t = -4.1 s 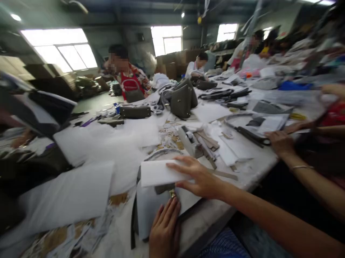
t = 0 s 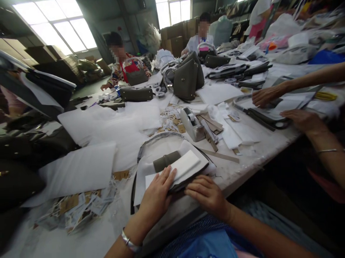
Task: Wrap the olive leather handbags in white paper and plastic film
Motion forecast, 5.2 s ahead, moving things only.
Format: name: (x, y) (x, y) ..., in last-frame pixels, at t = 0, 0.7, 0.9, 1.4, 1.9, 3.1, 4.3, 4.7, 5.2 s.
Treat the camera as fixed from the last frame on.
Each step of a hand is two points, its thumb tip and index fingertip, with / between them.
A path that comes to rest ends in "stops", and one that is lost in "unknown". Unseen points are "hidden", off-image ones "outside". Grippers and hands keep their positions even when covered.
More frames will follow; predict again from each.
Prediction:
olive leather handbag with white sheet: (170, 169) (169, 169) (169, 168) (170, 169) (169, 171) (168, 166) (160, 171) (157, 173) (156, 170)
folded white foam strip: (175, 169) (174, 170) (174, 170) (174, 172) (173, 174) (161, 175) (157, 170) (154, 172) (151, 171)
clear plastic film: hidden hidden hidden hidden hidden hidden (213, 196) (215, 184) (191, 188)
left hand: (168, 191)/(176, 169) (172, 194)/(176, 169) (171, 190)/(176, 169) (170, 188)/(182, 172) (179, 185)/(186, 170) (175, 184)/(173, 172) (169, 183)/(166, 168) (167, 183)/(161, 168) (165, 182)/(158, 167)
right hand: (191, 192)/(184, 190) (205, 175)/(201, 175) (207, 175)/(201, 175) (198, 172)/(187, 169) (207, 176)/(200, 169) (203, 172)/(197, 164) (220, 195)/(215, 199) (212, 178)/(217, 162) (185, 186)/(179, 171)

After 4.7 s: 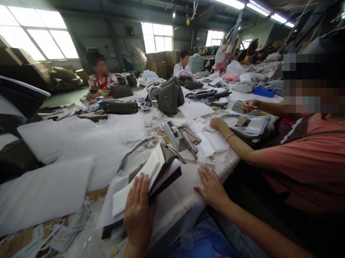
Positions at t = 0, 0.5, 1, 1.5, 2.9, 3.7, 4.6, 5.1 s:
olive leather handbag with white sheet: (142, 183) (141, 180) (147, 180) (142, 197) (139, 186) stops
folded white foam strip: (139, 182) (136, 182) (147, 182) (144, 200) (141, 188) stops
clear plastic film: (197, 190) (176, 197) (163, 179) (153, 164) (166, 190) (170, 187) (156, 168) (160, 170)
left hand: (152, 193)/(146, 177) (150, 192)/(143, 177) (154, 198)/(159, 182) (154, 212)/(159, 197) (146, 200)/(155, 182) (167, 192)/(162, 177) (168, 193)/(163, 177) (167, 191)/(165, 178)
right hand: (194, 184)/(198, 170) (169, 196)/(163, 182) unknown

